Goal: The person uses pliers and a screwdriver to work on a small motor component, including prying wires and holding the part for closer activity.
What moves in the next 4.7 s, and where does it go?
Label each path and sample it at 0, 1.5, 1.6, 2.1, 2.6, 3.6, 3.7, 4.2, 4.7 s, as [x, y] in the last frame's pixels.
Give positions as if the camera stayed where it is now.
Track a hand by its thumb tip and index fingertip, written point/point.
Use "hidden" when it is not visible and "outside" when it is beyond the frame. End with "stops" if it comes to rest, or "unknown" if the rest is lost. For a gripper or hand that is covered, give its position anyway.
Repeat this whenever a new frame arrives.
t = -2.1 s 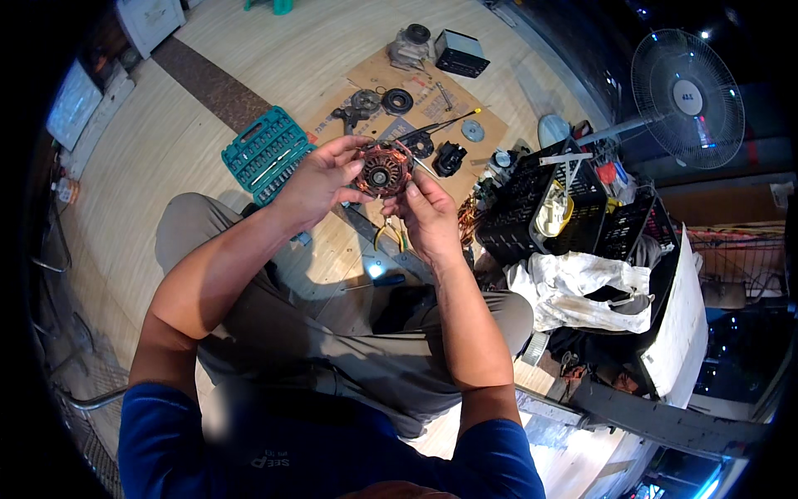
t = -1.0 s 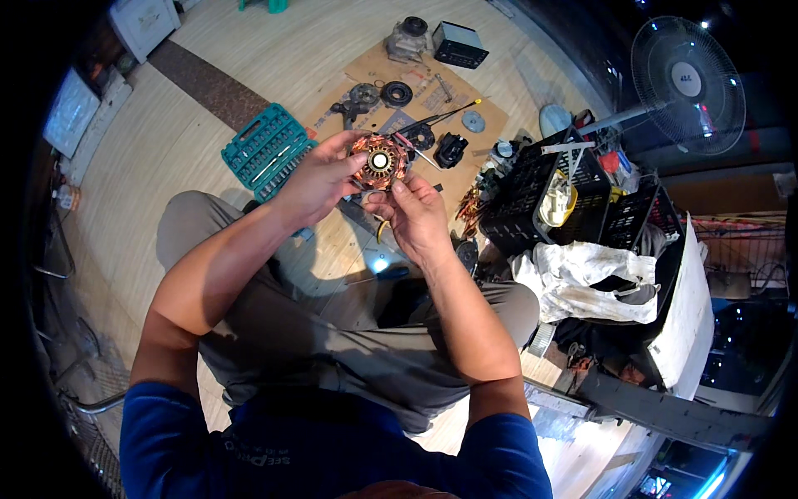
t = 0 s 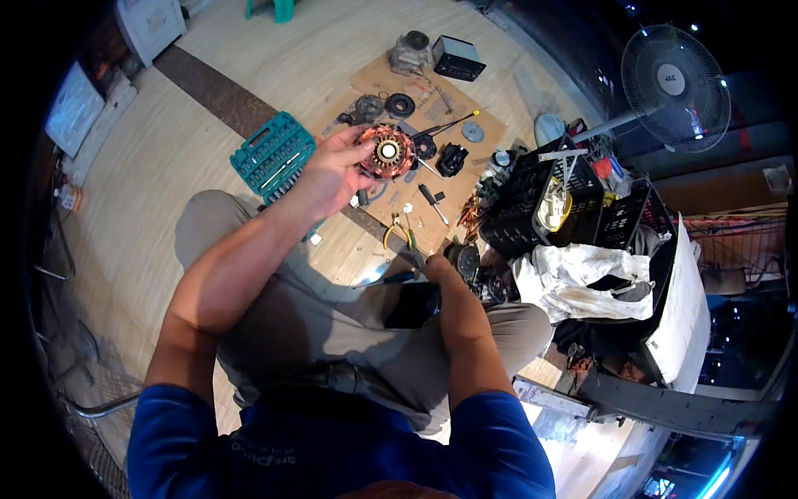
copper-wound motor armature: [385, 151] [389, 153] [386, 152] [386, 152] [386, 151] [372, 147] [379, 147] [361, 150] [339, 150]
left hand: [371, 140]/[387, 130] [343, 111]/[384, 125] [341, 111]/[382, 125] unknown
right hand: [417, 270]/[427, 268] [405, 265]/[413, 254] [405, 264]/[412, 255] [405, 264]/[412, 254] [406, 264]/[413, 256] [417, 266]/[422, 267] [419, 267]/[423, 266] [398, 241]/[400, 236] [396, 230]/[400, 228]

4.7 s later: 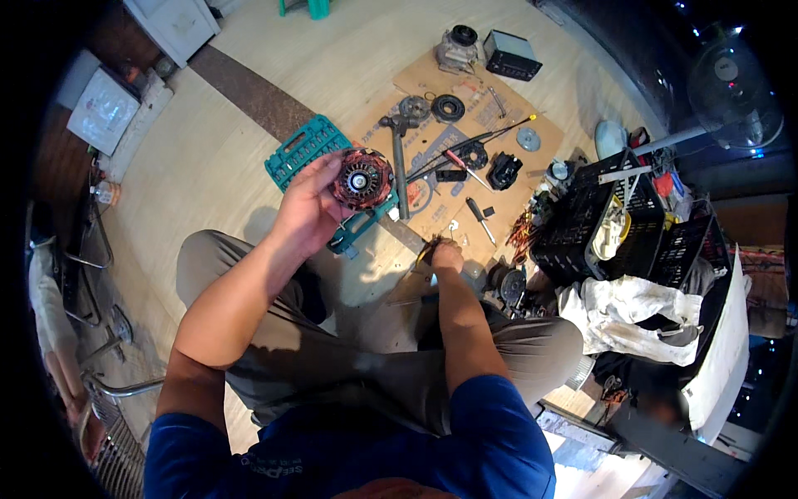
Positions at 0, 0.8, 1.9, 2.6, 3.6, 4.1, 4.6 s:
copper-wound motor armature: [362, 178] [394, 165] [382, 155] [400, 174] [405, 174] [401, 174] [391, 172]
yellow-handled cutting pliers: [431, 248] [420, 287] [389, 276] [434, 280] [446, 285] [447, 280] [440, 278]
left hand: [337, 157]/[360, 150] [366, 143]/[397, 133] [360, 140]/[388, 132] [375, 160]/[397, 142] [382, 177]/[386, 145] [379, 172]/[384, 142] [369, 160]/[378, 139]
right hand: [441, 245]/[447, 243] [472, 236]/[466, 226] [388, 257]/[407, 212] [411, 250]/[437, 213] [405, 249]/[421, 225] [409, 241]/[414, 232] [406, 236]/[399, 237]

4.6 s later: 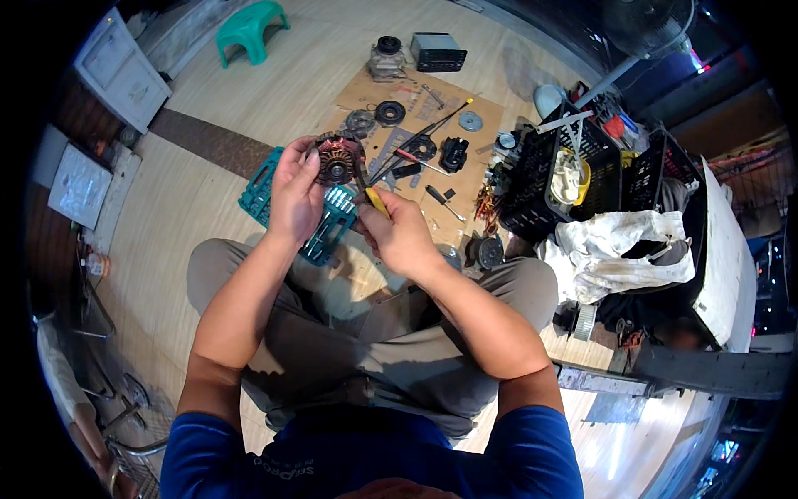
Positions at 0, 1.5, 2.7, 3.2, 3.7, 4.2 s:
copper-wound motor armature: [337, 160] [329, 164] [344, 182] [334, 171] stops
yellow-handled cutting pliers: [370, 195] [387, 193] [384, 207] [397, 198] stops
left hand: [316, 153]/[321, 137] [308, 149]/[325, 144] [329, 160]/[345, 158] [315, 153]/[333, 151] stops
right hand: [361, 207]/[356, 212] [382, 208]/[368, 201] [385, 209]/[367, 211] [395, 209]/[382, 204] [389, 213]/[380, 209] [388, 217]/[379, 210]

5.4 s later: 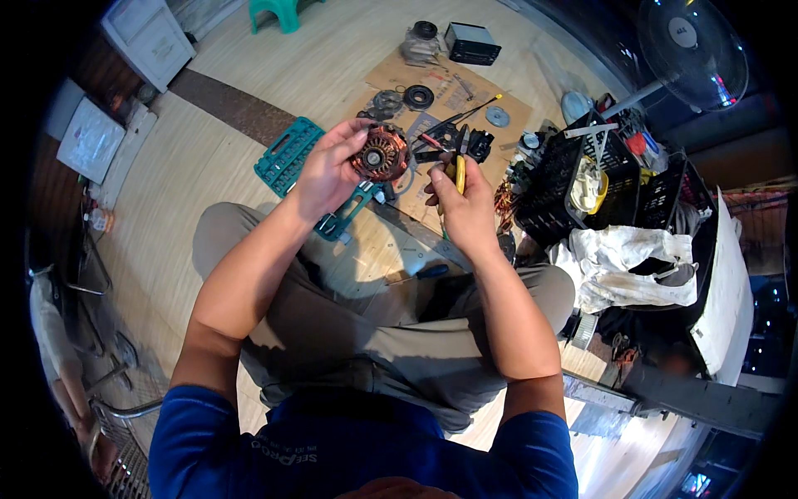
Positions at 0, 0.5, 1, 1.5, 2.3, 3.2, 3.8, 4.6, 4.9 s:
copper-wound motor armature: [379, 153] [389, 170] [396, 173] [404, 165] [408, 159] [401, 176] [391, 170] [402, 155] [401, 155]
yellow-handled cutting pliers: [459, 165] [442, 170] [437, 172] [447, 169] [448, 174] [455, 161] [444, 165] [451, 169] [450, 170]
left hand: [360, 133]/[378, 124] [375, 147]/[392, 137] [380, 150]/[398, 143] [358, 128]/[394, 137] [394, 160]/[401, 132] [387, 155]/[406, 149] [378, 142]/[402, 148] [397, 168]/[399, 127] [397, 166]/[401, 128]
right hand: [433, 174]/[436, 163] [413, 178]/[422, 168] [412, 181]/[424, 167] [423, 171]/[423, 161] [424, 172]/[427, 160] [435, 167]/[431, 158] [410, 182]/[421, 157] [406, 181]/[430, 158] [405, 182]/[429, 159]

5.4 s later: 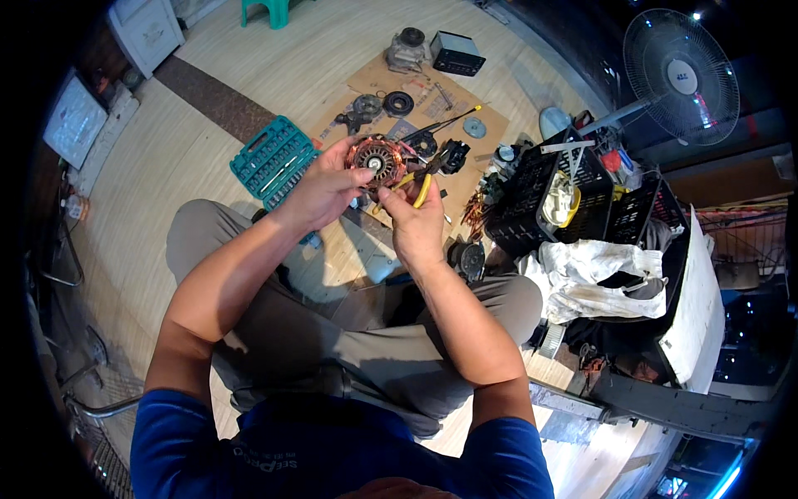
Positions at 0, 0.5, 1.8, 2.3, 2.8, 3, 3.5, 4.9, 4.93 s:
copper-wound motor armature: [377, 162] [366, 152] [363, 152] [364, 157] [364, 159] [365, 158] [365, 154] [345, 151] [347, 151]
yellow-handled cutting pliers: [424, 181] [416, 182] [388, 195] [389, 195] [389, 198] [390, 198] [388, 195] hidden hidden
left hand: [371, 170]/[379, 141] [365, 166]/[367, 130] [365, 176]/[355, 125] [367, 183]/[355, 130] [365, 186]/[357, 135] [366, 186]/[358, 134] [367, 175]/[357, 129] [342, 163]/[345, 129] [343, 163]/[346, 129]
right hand: [381, 189]/[400, 169] [395, 191]/[403, 180] [381, 201]/[388, 206] [381, 202]/[386, 211] [380, 204]/[392, 210] [382, 205]/[394, 212] [382, 202]/[386, 202] [391, 253]/[396, 245] [390, 252]/[396, 244]

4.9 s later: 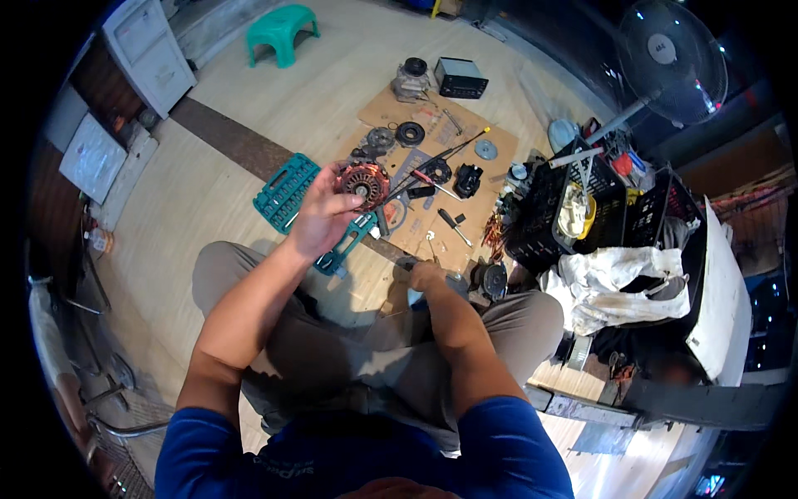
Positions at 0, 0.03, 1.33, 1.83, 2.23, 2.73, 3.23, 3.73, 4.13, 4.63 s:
copper-wound motor armature: [362, 186] [364, 186] [377, 208] [376, 207] [379, 208] [384, 211] [387, 224] [390, 230] [394, 238] [396, 247]
left hand: [359, 197]/[360, 165] [361, 198]/[361, 165] [376, 212]/[381, 184] [368, 207]/[381, 180] [368, 215]/[379, 178] [387, 237]/[387, 188] [388, 246]/[393, 201] [391, 249]/[398, 208] [395, 258]/[403, 218] [391, 265]/[404, 226]
right hand: [415, 279]/[420, 271] [415, 278]/[420, 270] [416, 218]/[414, 210] [423, 204]/[424, 198] [426, 198]/[427, 192] [428, 194]/[427, 185] [428, 189]/[423, 183] [431, 187]/[426, 181] [418, 195]/[415, 189] [417, 195]/[415, 192]

